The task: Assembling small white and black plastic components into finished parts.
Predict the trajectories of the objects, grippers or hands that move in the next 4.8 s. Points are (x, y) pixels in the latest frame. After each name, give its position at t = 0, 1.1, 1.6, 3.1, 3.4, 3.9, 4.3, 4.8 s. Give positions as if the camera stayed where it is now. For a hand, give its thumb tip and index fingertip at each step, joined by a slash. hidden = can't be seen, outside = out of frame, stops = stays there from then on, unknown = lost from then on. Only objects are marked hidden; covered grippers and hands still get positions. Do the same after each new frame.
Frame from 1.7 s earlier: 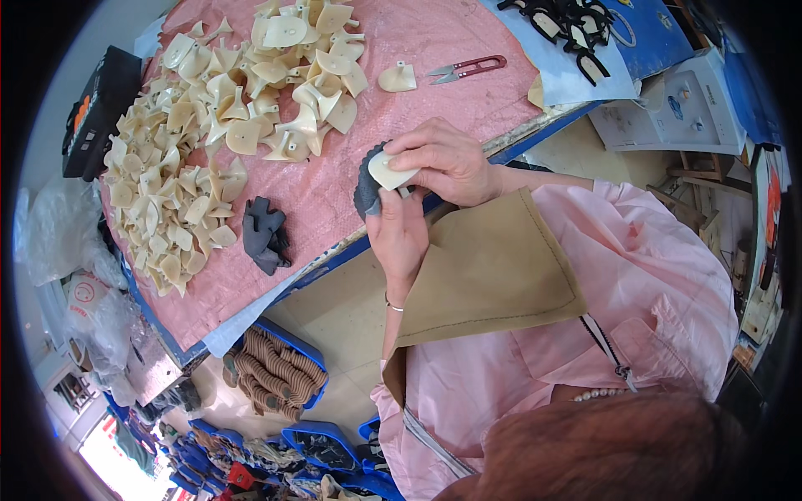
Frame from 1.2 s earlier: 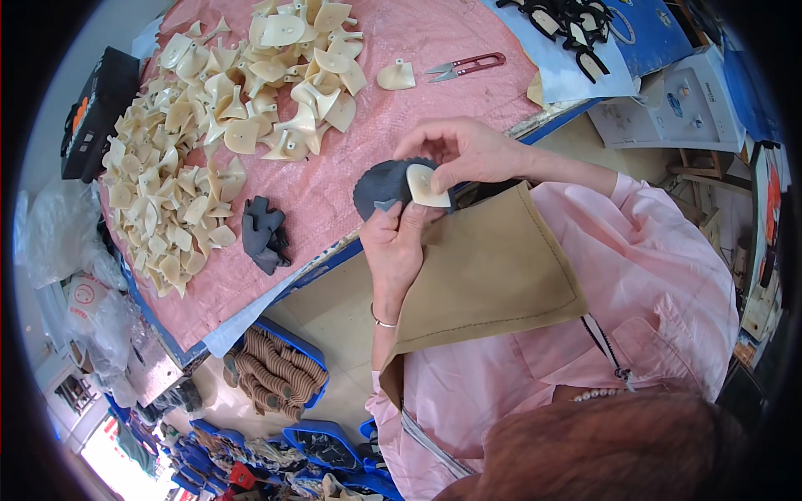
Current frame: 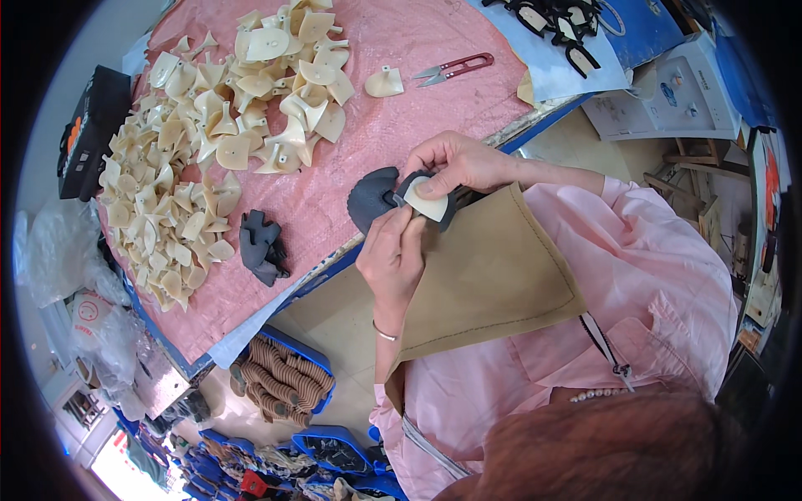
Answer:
cream plastic shoe heel: (425, 198) (423, 209) (421, 211) (418, 216) (420, 216) (422, 221) (420, 217) (420, 198)
left hand: (414, 217)/(404, 206) (395, 216)/(383, 215) (393, 219)/(386, 216) (393, 227)/(386, 225) (391, 225)/(385, 225) (392, 233)/(388, 228) (389, 236)/(382, 232) (310, 260)/(298, 250)
right hand: (422, 198)/(405, 189) (421, 211)/(400, 203) (421, 212)/(399, 205) (420, 217)/(400, 211) (421, 219)/(401, 213) (424, 225)/(404, 219) (421, 219)/(401, 210) (422, 188)/(399, 181)

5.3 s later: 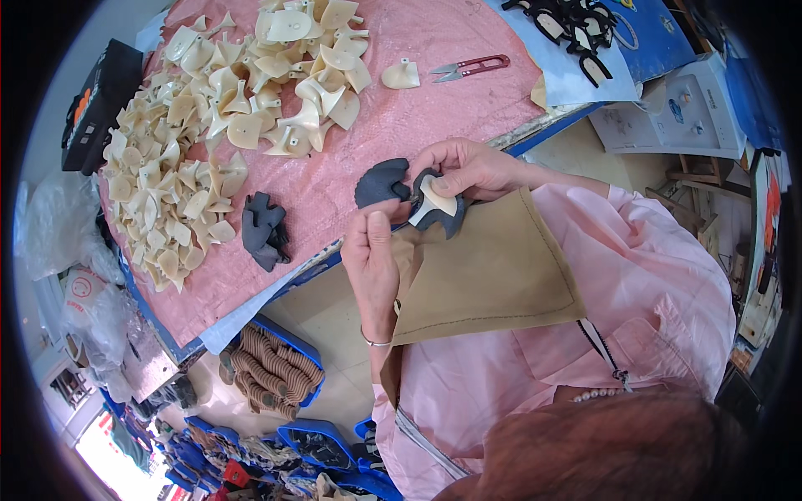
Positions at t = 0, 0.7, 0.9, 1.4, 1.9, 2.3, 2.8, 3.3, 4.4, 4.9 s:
cream plastic shoe heel: (434, 199) (432, 200) (437, 206) (436, 203) (431, 209) (435, 208) (416, 201) (413, 189) (397, 197) (384, 208)
dark gray fabric heel cover: (439, 209) (438, 211) (444, 216) (444, 213) (441, 220) (447, 218) (429, 209) (425, 196) (405, 203) (387, 215)
left hand: (385, 211)/(390, 200) (403, 222)/(409, 213) (404, 225)/(410, 222) (415, 223)/(418, 212) (402, 217)/(430, 216) (425, 216)/(455, 226) (413, 227)/(439, 236) (402, 227)/(415, 218) (400, 200)/(373, 180) (390, 211)/(351, 192)
right hand: (434, 187)/(412, 180) (436, 183)/(411, 181) (439, 189)/(414, 189) (437, 189)/(413, 185) (432, 194)/(413, 192) (431, 201)/(418, 204) (426, 182)/(405, 184) (426, 195)/(413, 177) (429, 186)/(423, 187) (402, 205)/(403, 197)

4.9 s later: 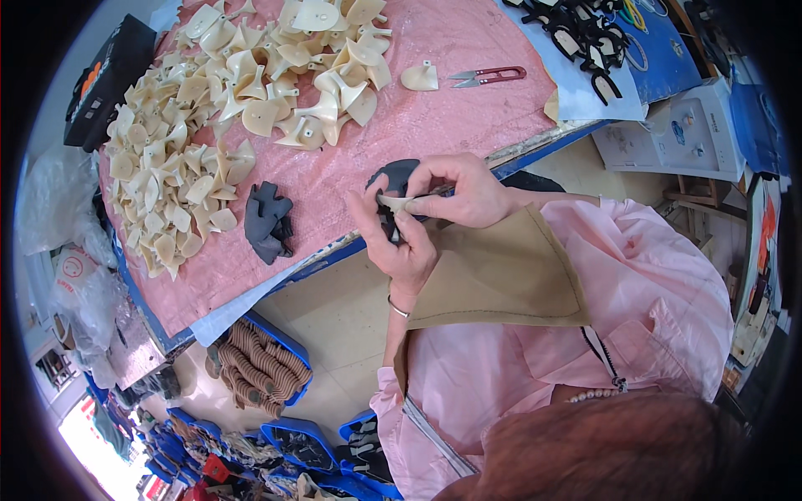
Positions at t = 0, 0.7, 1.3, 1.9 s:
cream plastic shoe heel: (396, 207) (410, 223) (417, 225) (402, 220)
left hand: (401, 210)/(365, 188) (383, 216)/(404, 207) (407, 223)/(411, 197) (384, 221)/(394, 206)
right hand: (415, 205)/(416, 197) (425, 220)/(414, 200) (430, 216)/(425, 205) (424, 219)/(414, 197)

